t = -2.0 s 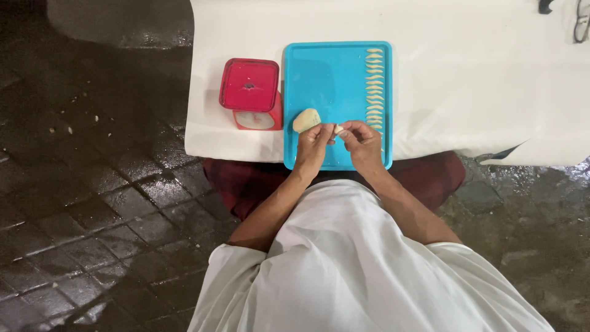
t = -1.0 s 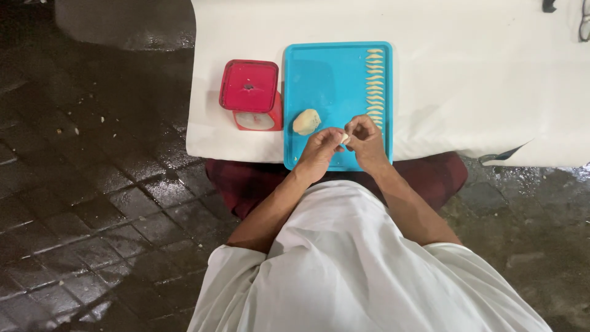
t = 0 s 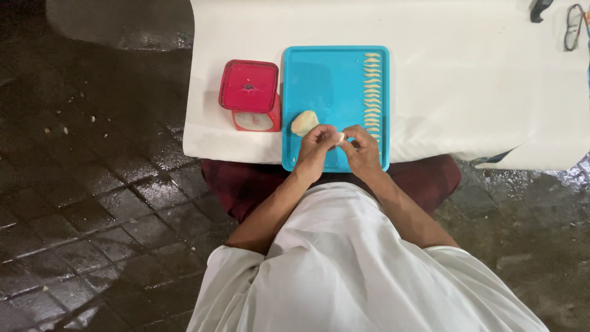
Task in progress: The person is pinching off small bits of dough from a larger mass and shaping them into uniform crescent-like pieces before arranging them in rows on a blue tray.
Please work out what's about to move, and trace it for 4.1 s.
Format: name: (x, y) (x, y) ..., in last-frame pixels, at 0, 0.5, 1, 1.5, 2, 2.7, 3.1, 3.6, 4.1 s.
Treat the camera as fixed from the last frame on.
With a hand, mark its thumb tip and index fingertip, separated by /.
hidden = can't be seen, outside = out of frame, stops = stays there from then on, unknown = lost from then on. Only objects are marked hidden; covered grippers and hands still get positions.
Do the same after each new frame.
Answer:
left hand: (341, 134)/(337, 130) (337, 136)/(337, 142) (337, 133)/(339, 134) (335, 131)/(341, 135) (335, 133)/(336, 127) (334, 141)/(332, 144) (332, 135)/(333, 141) (335, 137)/(343, 144) (336, 140)/(337, 135)
right hand: (337, 138)/(339, 138) (334, 143)/(338, 131) (338, 137)/(338, 131) (341, 136)/(344, 132) (343, 135)/(340, 132) (337, 140)/(333, 134) (334, 141)/(334, 125) (340, 144)/(337, 135) (336, 147)/(334, 132)

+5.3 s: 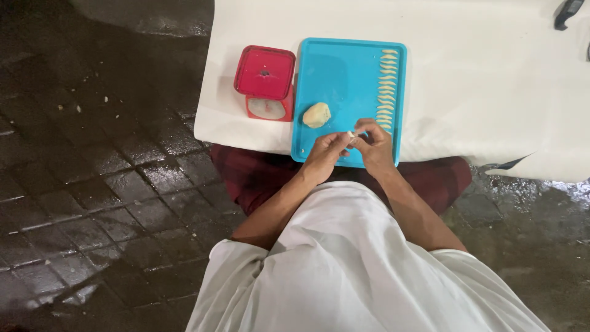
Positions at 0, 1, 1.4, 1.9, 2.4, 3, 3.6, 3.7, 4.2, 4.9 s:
left hand: (348, 135)/(352, 138) (348, 138)/(342, 133) (342, 138)/(341, 127) (345, 126)/(341, 123) (342, 129)/(343, 122) (341, 129)/(340, 123) (344, 125)/(342, 118) (343, 126)/(344, 118) (341, 131)/(342, 124) (342, 129)/(343, 124)
right hand: (350, 138)/(353, 130) (349, 135)/(346, 130) (343, 137)/(346, 128) (352, 129)/(347, 127) (348, 127)/(345, 133) stops

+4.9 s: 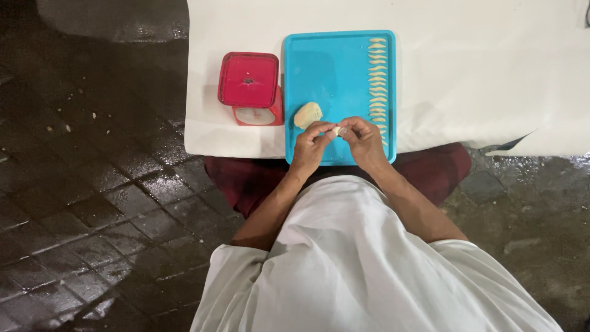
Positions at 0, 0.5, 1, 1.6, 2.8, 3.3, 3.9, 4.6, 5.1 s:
left hand: (334, 131)/(334, 125) (332, 131)/(331, 131) (332, 132)/(331, 136) (333, 134)/(334, 136) (331, 131)/(331, 124) (330, 134)/(335, 133) (334, 133)/(334, 139) (335, 138)/(336, 137) (331, 136)/(332, 141)
right hand: (339, 128)/(338, 124) (336, 137)/(336, 128) (334, 136)/(342, 124) (331, 137)/(337, 137) (334, 136)/(335, 126) (338, 136)/(343, 131) (335, 134)/(336, 134) (341, 137)/(341, 135) (334, 141)/(336, 138)

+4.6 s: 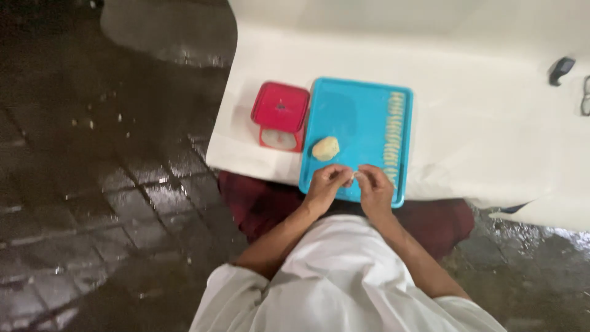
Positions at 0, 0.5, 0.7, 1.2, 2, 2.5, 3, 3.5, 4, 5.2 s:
right hand: (358, 172)/(357, 170) (349, 175)/(351, 173) (352, 173)/(352, 173) (349, 178)/(350, 178) (346, 176)/(345, 167) (351, 173)/(351, 168) (345, 178)/(349, 171) (350, 171)/(351, 169) (346, 175)/(344, 178) (346, 174)/(351, 170)

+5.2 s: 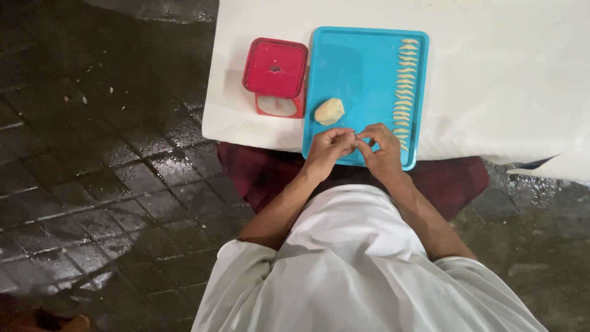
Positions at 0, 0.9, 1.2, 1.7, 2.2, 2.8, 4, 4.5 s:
small piece of pale dough: (356, 136) (353, 137) (352, 136) (349, 141) (345, 151) (352, 154) (354, 158) (355, 152)
left hand: (352, 136)/(352, 131) (349, 136)/(354, 130) (348, 136)/(351, 132) (343, 141)/(346, 139) (339, 153)/(340, 149) (346, 152)/(349, 150) (353, 160)/(354, 152) (349, 154)/(351, 147)
right hand: (352, 140)/(357, 135) (352, 137)/(353, 131) (350, 140)/(353, 131) (348, 145)/(351, 137) (347, 153)/(345, 147) (353, 157)/(353, 151) (360, 155)/(360, 151) (356, 155)/(357, 148)

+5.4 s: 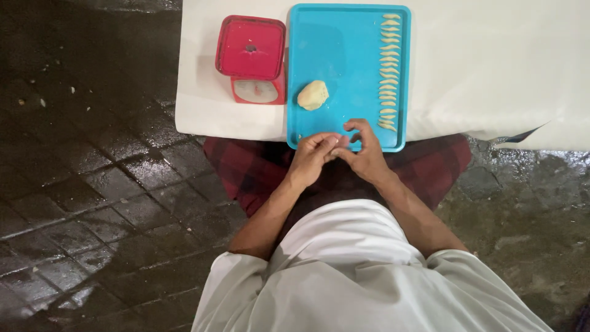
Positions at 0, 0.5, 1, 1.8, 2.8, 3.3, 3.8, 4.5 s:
left hand: (334, 139)/(342, 133) (326, 103)/(342, 92) (294, 112)/(321, 74) (296, 108)/(331, 82) (334, 143)/(335, 131) (329, 142)/(333, 134) (325, 137)/(325, 130) (331, 142)/(332, 131)
right hand: (333, 147)/(347, 125) (325, 134)/(332, 87) (328, 113)/(346, 56) (359, 102)/(358, 67) (342, 137)/(343, 133) (346, 135)/(345, 131) (347, 135)/(347, 132) (343, 138)/(342, 133)

